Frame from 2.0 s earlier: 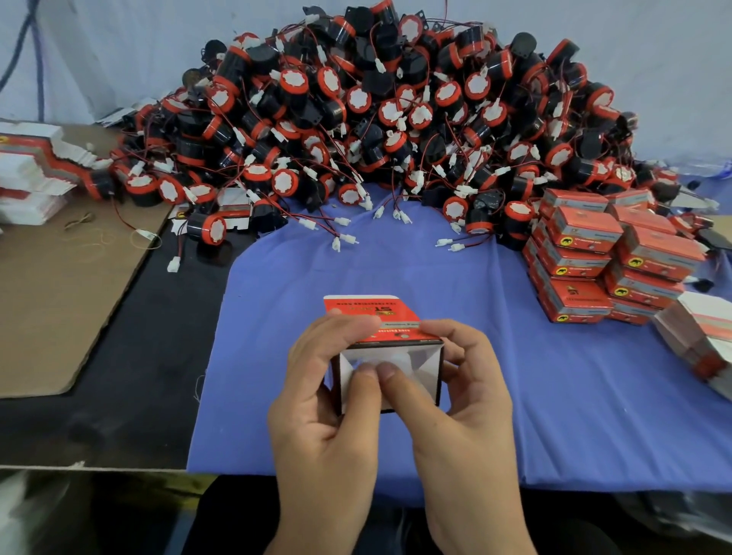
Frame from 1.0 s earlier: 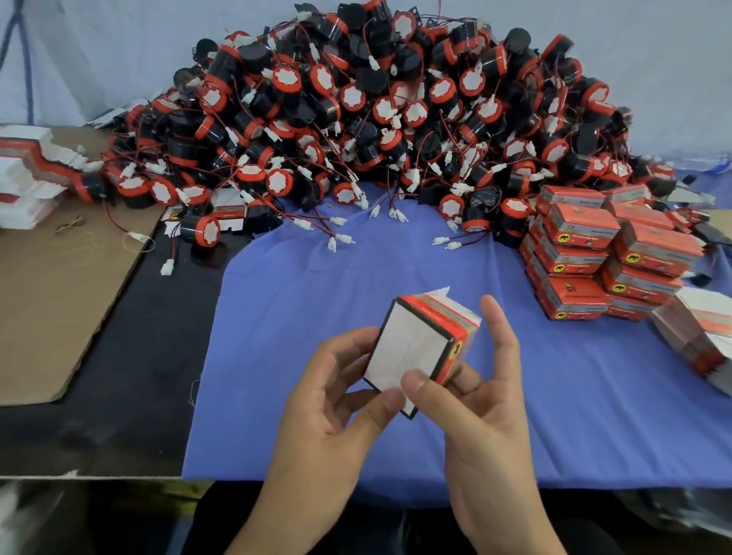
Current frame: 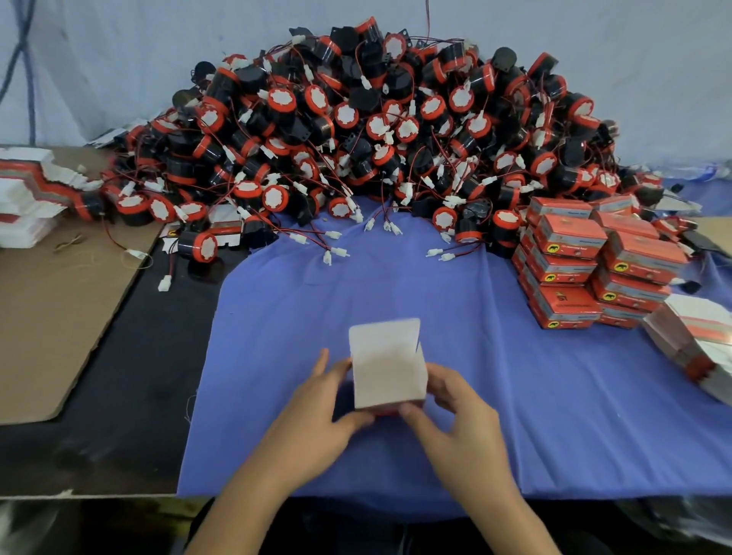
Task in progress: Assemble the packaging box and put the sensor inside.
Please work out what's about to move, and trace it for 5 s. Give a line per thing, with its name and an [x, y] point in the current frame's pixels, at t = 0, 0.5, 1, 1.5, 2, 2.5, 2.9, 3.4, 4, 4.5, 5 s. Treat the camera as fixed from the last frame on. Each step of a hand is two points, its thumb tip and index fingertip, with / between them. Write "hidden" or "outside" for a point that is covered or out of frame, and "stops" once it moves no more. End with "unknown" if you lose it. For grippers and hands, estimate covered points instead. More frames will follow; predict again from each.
black and red wired sensor: [469, 231] [469, 231] [469, 231] [449, 220] [412, 214] [385, 330] [394, 370] [391, 387] [376, 384] [361, 381] hidden
left hand: [375, 406]/[369, 350] [328, 344]/[333, 310] [443, 242]/[446, 226] [453, 239]/[448, 209] [434, 236]/[418, 193] [405, 349]/[383, 310] [408, 384]/[399, 342] [414, 402]/[378, 381] [391, 396]/[376, 388] [370, 411]/[377, 399] [364, 408]/[376, 382]
right hand: [405, 404]/[407, 369] [455, 377]/[449, 336] [449, 247]/[468, 228] [457, 242]/[463, 218] [468, 216]/[457, 218] [432, 274]/[432, 267] [417, 329]/[420, 330] [414, 342]/[413, 341] [405, 349]/[402, 351] [370, 353]/[372, 357] [362, 377]/[361, 386]

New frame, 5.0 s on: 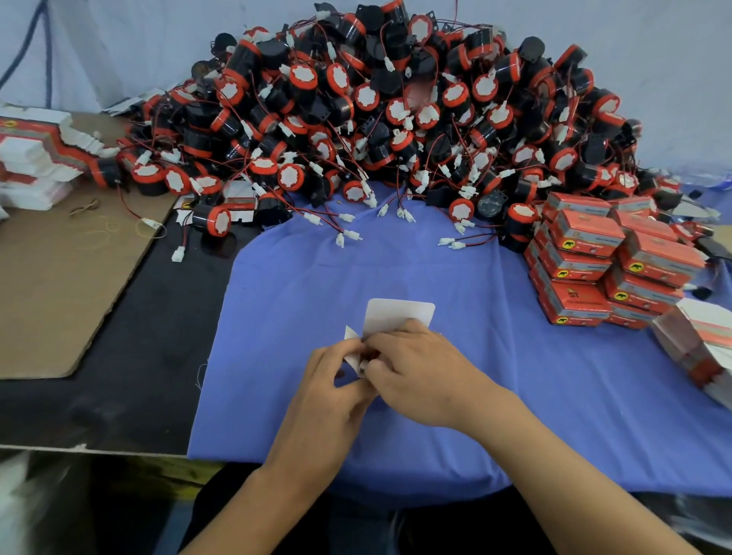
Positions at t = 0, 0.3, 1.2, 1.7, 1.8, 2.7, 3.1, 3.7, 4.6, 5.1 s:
red cardboard packaging box: [389, 355] [389, 355] [399, 363] [398, 367] [399, 367] [395, 374] [390, 374] [388, 373] [578, 297] [593, 282]
left hand: [373, 386]/[386, 361] [359, 387]/[374, 394] [370, 379]/[379, 358] [370, 362]/[367, 316] [366, 365]/[379, 319] [374, 383]/[383, 355] [369, 384]/[373, 368] [347, 418]/[363, 383] [556, 316]/[563, 283] [570, 322]/[572, 275]
right hand: [372, 356]/[370, 365] [366, 358]/[365, 360] [436, 358]/[444, 327] [422, 357]/[412, 342] [425, 364]/[410, 348] [414, 385]/[410, 356] [419, 385]/[406, 360] [431, 418]/[412, 372] [592, 350]/[623, 304] [577, 335]/[613, 296]

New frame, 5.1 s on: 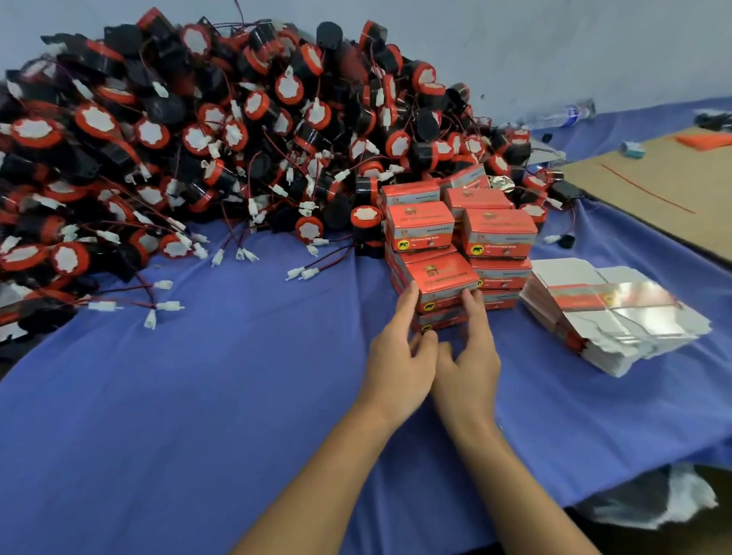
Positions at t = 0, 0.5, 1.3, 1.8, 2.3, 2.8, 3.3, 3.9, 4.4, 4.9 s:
red cardboard packaging box: [615, 298] [615, 299] [631, 252] [290, 391] [151, 482] outside outside outside outside outside
left hand: [428, 336]/[416, 280] [568, 326]/[567, 324] [582, 305]/[583, 315] [242, 482]/[240, 440] outside/[125, 518] outside/[39, 546] outside outside outside outside/[4, 534]
right hand: [444, 345]/[466, 289] [604, 339]/[611, 310] [644, 315]/outside [287, 468]/[332, 385] outside/[106, 507] outside/[78, 533] outside/[53, 515] outside/[50, 540] outside outside

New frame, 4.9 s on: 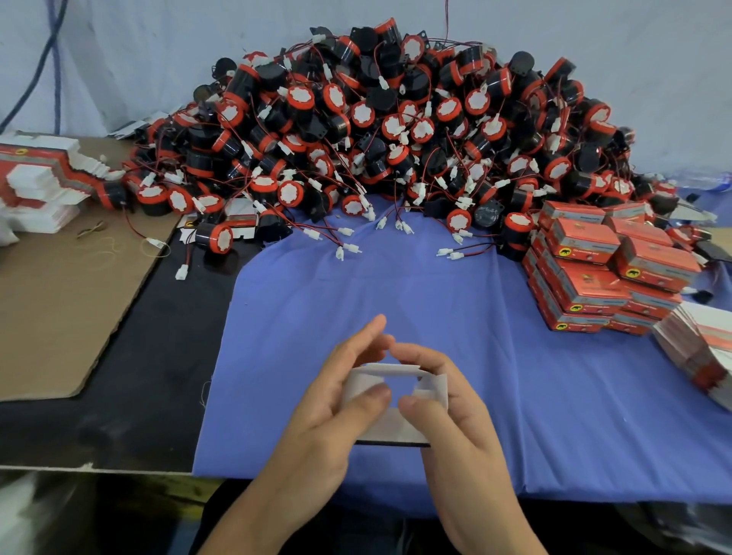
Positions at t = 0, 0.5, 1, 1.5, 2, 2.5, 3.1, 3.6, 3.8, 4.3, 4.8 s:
red cardboard packaging box: [393, 405] [386, 403] [393, 406] [394, 404] [394, 416] [395, 407] [397, 397] [398, 410] [397, 405] [381, 391] [388, 372]
left hand: [388, 390]/[397, 324] [386, 384]/[403, 354] [389, 404]/[404, 353] [376, 378]/[398, 345] [365, 392]/[406, 387] [380, 392]/[408, 373] [433, 438]/[410, 355] [390, 453]/[434, 408] [389, 455]/[443, 411] [407, 445]/[378, 361] [402, 415]/[374, 352]
right hand: [405, 409]/[385, 355] [398, 390]/[400, 362] [428, 407]/[414, 386] [423, 369]/[396, 354] [426, 397]/[410, 387] [414, 406]/[405, 375] [424, 389]/[437, 341] [404, 452]/[398, 382] [405, 457]/[409, 419] [429, 475]/[401, 449] [411, 439]/[386, 377]

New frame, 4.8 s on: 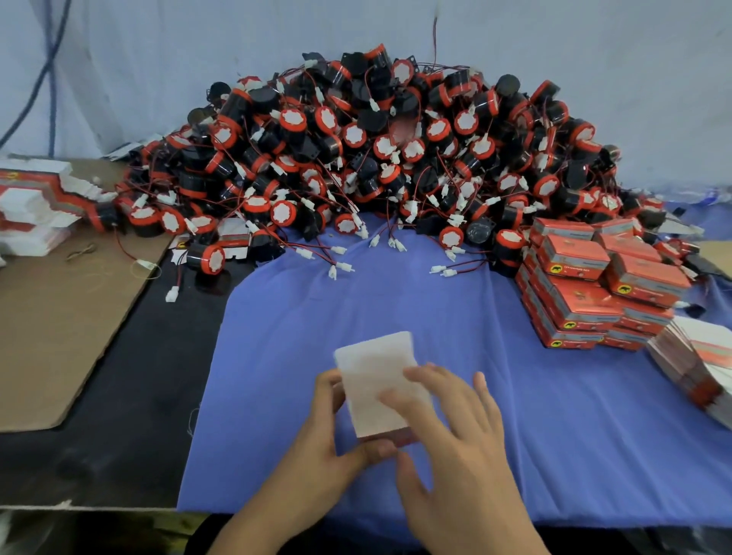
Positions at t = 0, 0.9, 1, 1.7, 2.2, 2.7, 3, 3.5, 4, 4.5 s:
black and red wired sensor: [345, 224] [345, 224] [345, 224] [357, 221] [407, 280] [409, 371] [376, 370] [391, 392] [376, 388] [381, 389]
left hand: [396, 442]/[366, 376] [357, 261]/[356, 243] [354, 243]/[364, 231] [370, 238]/[354, 217] [417, 310]/[427, 252] [396, 399]/[440, 336] [357, 388]/[407, 354] [392, 407]/[400, 392] [387, 411]/[399, 397] [379, 423]/[384, 414]
right hand: [406, 468]/[378, 403] [371, 267]/[367, 248] [353, 235]/[339, 233] [374, 242]/[357, 228] [439, 278]/[428, 258] [452, 292]/[422, 315] [429, 324]/[412, 335] [417, 354]/[428, 371] [388, 364]/[391, 359] [374, 382]/[367, 386]

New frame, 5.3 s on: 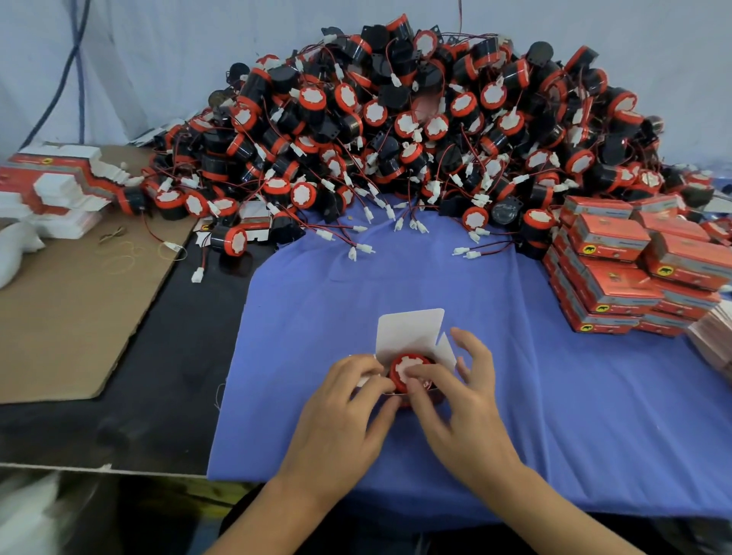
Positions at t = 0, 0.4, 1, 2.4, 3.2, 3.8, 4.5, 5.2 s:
red cardboard packaging box: [408, 372] [414, 368] [413, 382] [390, 390] [390, 388] [391, 387] [483, 327] [636, 260]
black and red wired sensor: [409, 371] [414, 369] [415, 396] hidden hidden hidden hidden hidden
left hand: [394, 394]/[391, 386] [398, 387]/[395, 391] [391, 377]/[372, 385] [368, 381]/[372, 363] [370, 391]/[369, 386] [379, 403]/[391, 388] [455, 346]/[459, 319] [601, 301]/[605, 253]
right hand: [413, 382]/[404, 371] [419, 374]/[437, 346] [439, 375]/[442, 346] [416, 388]/[400, 362] [417, 394]/[405, 379] [417, 397]/[410, 385] [507, 354]/[515, 330] [627, 304]/[666, 270]

